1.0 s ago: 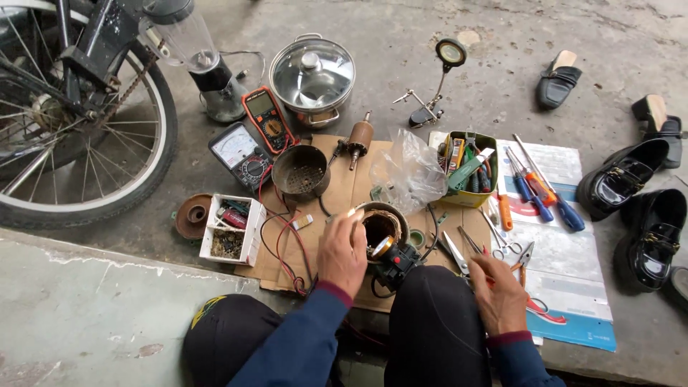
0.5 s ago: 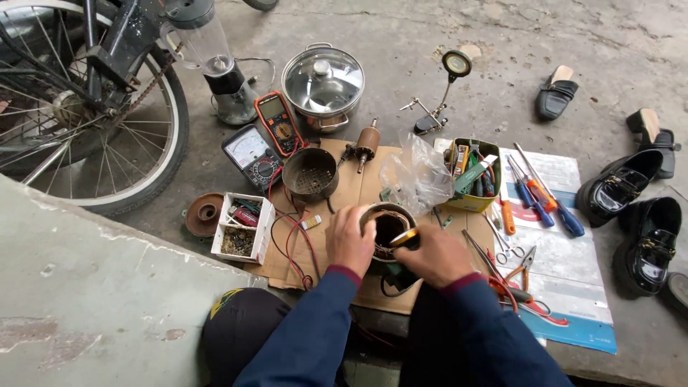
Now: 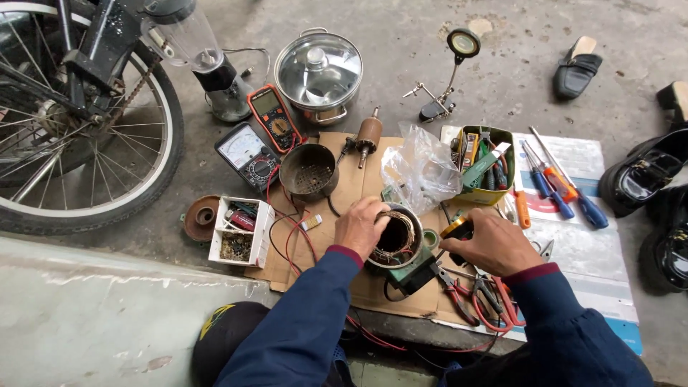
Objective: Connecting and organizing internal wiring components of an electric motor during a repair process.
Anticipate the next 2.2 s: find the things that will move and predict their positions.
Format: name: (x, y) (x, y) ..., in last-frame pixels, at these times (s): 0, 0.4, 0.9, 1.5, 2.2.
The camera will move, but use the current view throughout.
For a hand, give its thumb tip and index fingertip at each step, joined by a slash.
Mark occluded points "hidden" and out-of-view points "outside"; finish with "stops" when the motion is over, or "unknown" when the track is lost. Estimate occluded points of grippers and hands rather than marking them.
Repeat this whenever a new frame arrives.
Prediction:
black headlamp with orange rim: (459, 229) (462, 224) (458, 216) (445, 222) (452, 217)
left hand: (388, 218)/(388, 212) (392, 212)/(392, 208) (399, 211)/(396, 209) (394, 211)/(391, 207) (415, 243)/(409, 247)
right hand: (448, 243)/(466, 230) (443, 232)/(460, 218) (439, 226)/(452, 211) (430, 237)/(456, 224) (435, 229)/(460, 215)

